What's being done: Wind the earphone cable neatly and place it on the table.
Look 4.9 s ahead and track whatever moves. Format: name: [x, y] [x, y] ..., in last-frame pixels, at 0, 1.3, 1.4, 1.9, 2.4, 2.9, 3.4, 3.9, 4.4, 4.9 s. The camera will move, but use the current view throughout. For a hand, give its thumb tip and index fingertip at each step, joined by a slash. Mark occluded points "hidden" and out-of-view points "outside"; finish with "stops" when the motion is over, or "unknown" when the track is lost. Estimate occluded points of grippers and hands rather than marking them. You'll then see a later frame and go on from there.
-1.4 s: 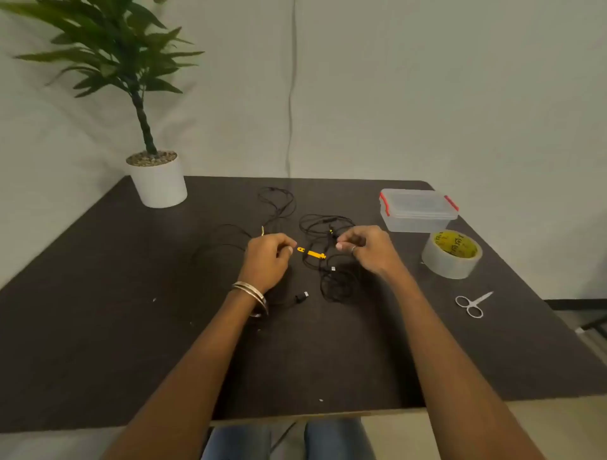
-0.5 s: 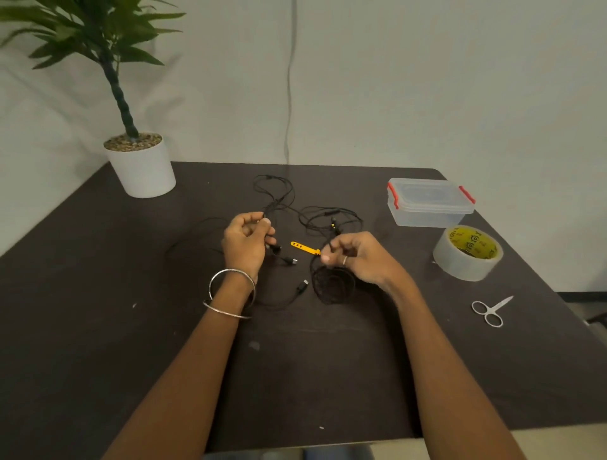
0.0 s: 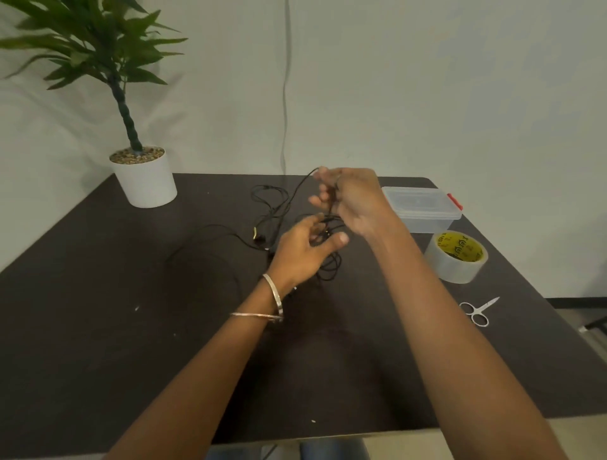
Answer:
black earphones with yellow cable tie: [322, 223] [341, 226] [341, 224] [340, 217] [328, 217] [332, 226] [328, 203] [340, 223] [347, 214] [337, 234]
left hand: [342, 233]/[330, 223] [297, 170]/[287, 172] [337, 180]/[334, 186] [285, 136]/[291, 146] [301, 146]/[307, 155] [307, 159]/[309, 172] [204, 93]/[220, 97] [312, 136]/[317, 155] [288, 154]/[293, 179] [300, 160]/[307, 180]
right hand: [319, 172]/[313, 181] [339, 190]/[336, 182] [336, 186]/[333, 168] [348, 210]/[346, 207] [348, 193]/[355, 205] [335, 174]/[330, 194] [377, 219]/[373, 237] [327, 157]/[317, 173] [423, 160]/[406, 171] [337, 182]/[347, 145]

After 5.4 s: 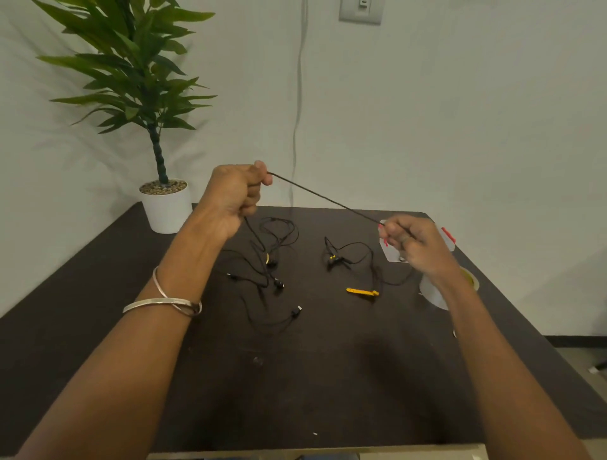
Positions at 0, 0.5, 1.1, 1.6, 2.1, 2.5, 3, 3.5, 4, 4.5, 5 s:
black earphones with yellow cable tie: [346, 242] [346, 254] [352, 257] [348, 268] [350, 264] [346, 271] [343, 280] [343, 280] [341, 273] [339, 270] [330, 257]
left hand: [264, 175]/[271, 184] [326, 183]/[328, 207] [292, 204]/[297, 220] [310, 200]/[315, 217] [304, 205]/[310, 218] [315, 218]/[326, 231] [318, 226]/[325, 238] [315, 222]/[324, 241] [279, 200]/[291, 200] [287, 232]/[289, 220] [304, 241]/[316, 234]
right hand: [388, 223]/[380, 238] [334, 199]/[326, 200] [391, 226]/[390, 220] [347, 202]/[342, 214] [357, 220]/[355, 216] [347, 203]/[342, 212] [340, 233]/[338, 210] [342, 217]/[330, 217] [298, 238]/[298, 243] [296, 246]/[296, 249] [317, 207]/[313, 212]

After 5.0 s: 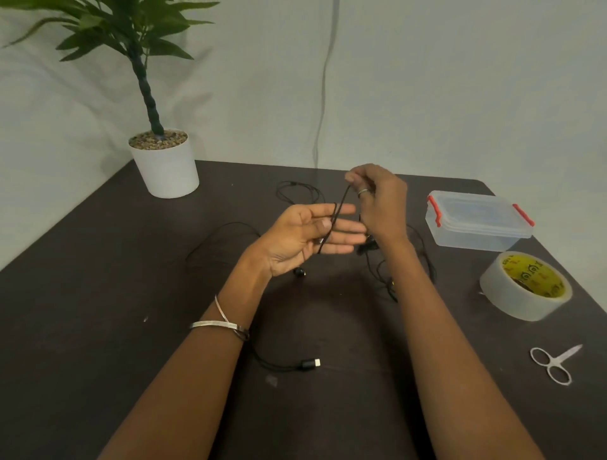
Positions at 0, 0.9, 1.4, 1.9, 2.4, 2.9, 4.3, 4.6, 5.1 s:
black earphones with yellow cable tie: [368, 242] [348, 247] [351, 246] [382, 240] [384, 235] [367, 243] [373, 229] [349, 225] [326, 225]
left hand: [336, 222]/[352, 211] [279, 195]/[266, 178] [274, 196]/[281, 187] [343, 231]/[360, 211] [317, 222]/[330, 211] [283, 215]/[298, 180] [340, 225]/[358, 212] [319, 191]/[343, 167] [278, 195]/[275, 174]
right hand: [354, 173]/[348, 179] [311, 234]/[317, 243] [328, 232]/[319, 243] [373, 193]/[361, 191] [383, 183]/[378, 182] [352, 225]/[362, 244] [375, 169]/[368, 172] [339, 191]/[337, 209] [323, 225]/[325, 237]

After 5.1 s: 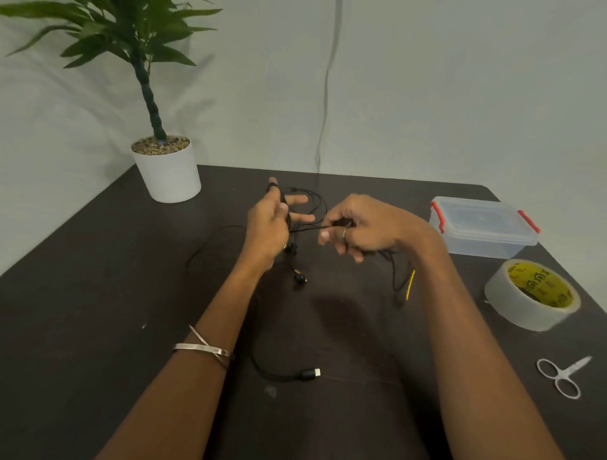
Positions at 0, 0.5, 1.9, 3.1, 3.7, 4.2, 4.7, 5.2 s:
black earphones with yellow cable tie: [327, 232] [369, 234] [334, 236] [357, 246] [340, 227] [327, 230] [323, 239] [369, 246]
left hand: [279, 202]/[276, 181] [310, 212]/[312, 194] [300, 216]/[310, 210] [322, 229]/[327, 227] [340, 190]/[366, 175] [280, 172]/[298, 169] [257, 167]/[276, 158] [325, 235]/[318, 257]
right hand: [324, 233]/[326, 245] [372, 223]/[373, 210] [316, 230]/[330, 207] [356, 234]/[345, 208] [338, 240]/[336, 262] [359, 266]/[337, 259] [377, 276]/[372, 299] [404, 218]/[407, 226]

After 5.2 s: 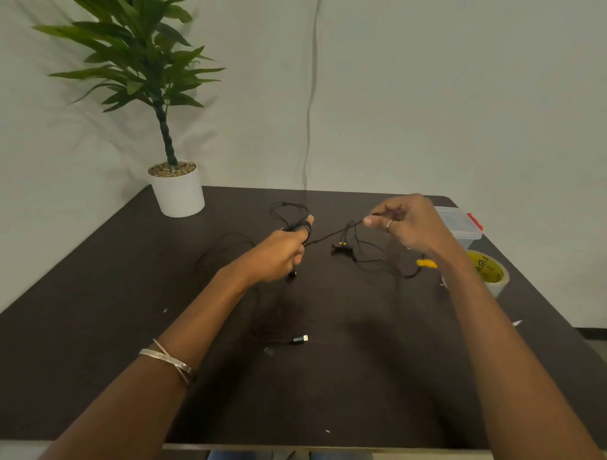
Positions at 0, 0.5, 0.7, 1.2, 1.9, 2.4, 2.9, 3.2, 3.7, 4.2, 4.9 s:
black earphones with yellow cable tie: [341, 239] [316, 223] [324, 249] [334, 238] [303, 231] [303, 236] [315, 239] [305, 240] [312, 250] [320, 248] [305, 238]
left hand: [308, 232]/[304, 252] [306, 214]/[321, 182] [296, 225]/[311, 197] [330, 218]/[350, 203] [278, 196]/[291, 185] [278, 199]/[292, 193] [302, 220]/[301, 188] [281, 211]/[294, 203] [289, 207]/[307, 197] [307, 240]/[314, 219] [294, 215]/[296, 226]
right hand: [366, 216]/[369, 222] [314, 232]/[322, 214] [323, 246]/[318, 254] [342, 223]/[337, 234] [324, 251]/[320, 261] [324, 257]/[320, 270] [338, 239]/[342, 261] [348, 254]/[349, 261] [339, 266]/[335, 275] [398, 201]/[400, 227] [331, 237]/[323, 236]

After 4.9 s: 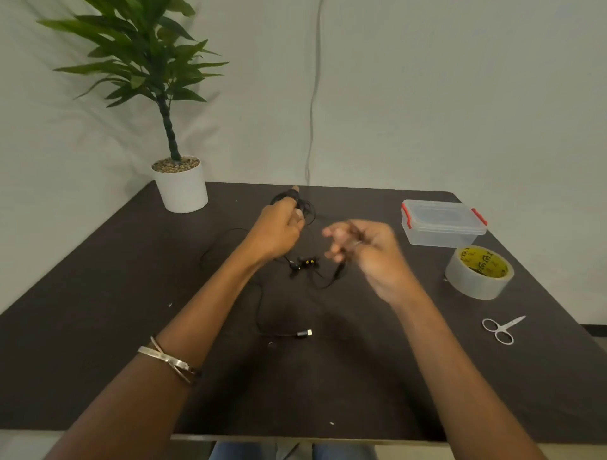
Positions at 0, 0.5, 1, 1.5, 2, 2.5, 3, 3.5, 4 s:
black earphones with yellow cable tie: [308, 232] [336, 217] [324, 215] [359, 224] [341, 243] [301, 225] [280, 223] [321, 251] [325, 246]
left hand: [297, 209]/[299, 220] [271, 202]/[282, 189] [294, 195]/[308, 187] [290, 214]/[306, 205] [329, 253]/[351, 245] [289, 200]/[304, 192] [261, 201]/[269, 193] [321, 246]/[336, 249] [316, 226]/[342, 224]
right hand: [334, 231]/[326, 231] [414, 211]/[423, 207] [313, 227]/[317, 211] [360, 215]/[356, 187] [362, 178]/[359, 187] [305, 248]/[295, 235] [318, 247]/[307, 256] [326, 235]/[334, 244] [332, 233]/[324, 229]

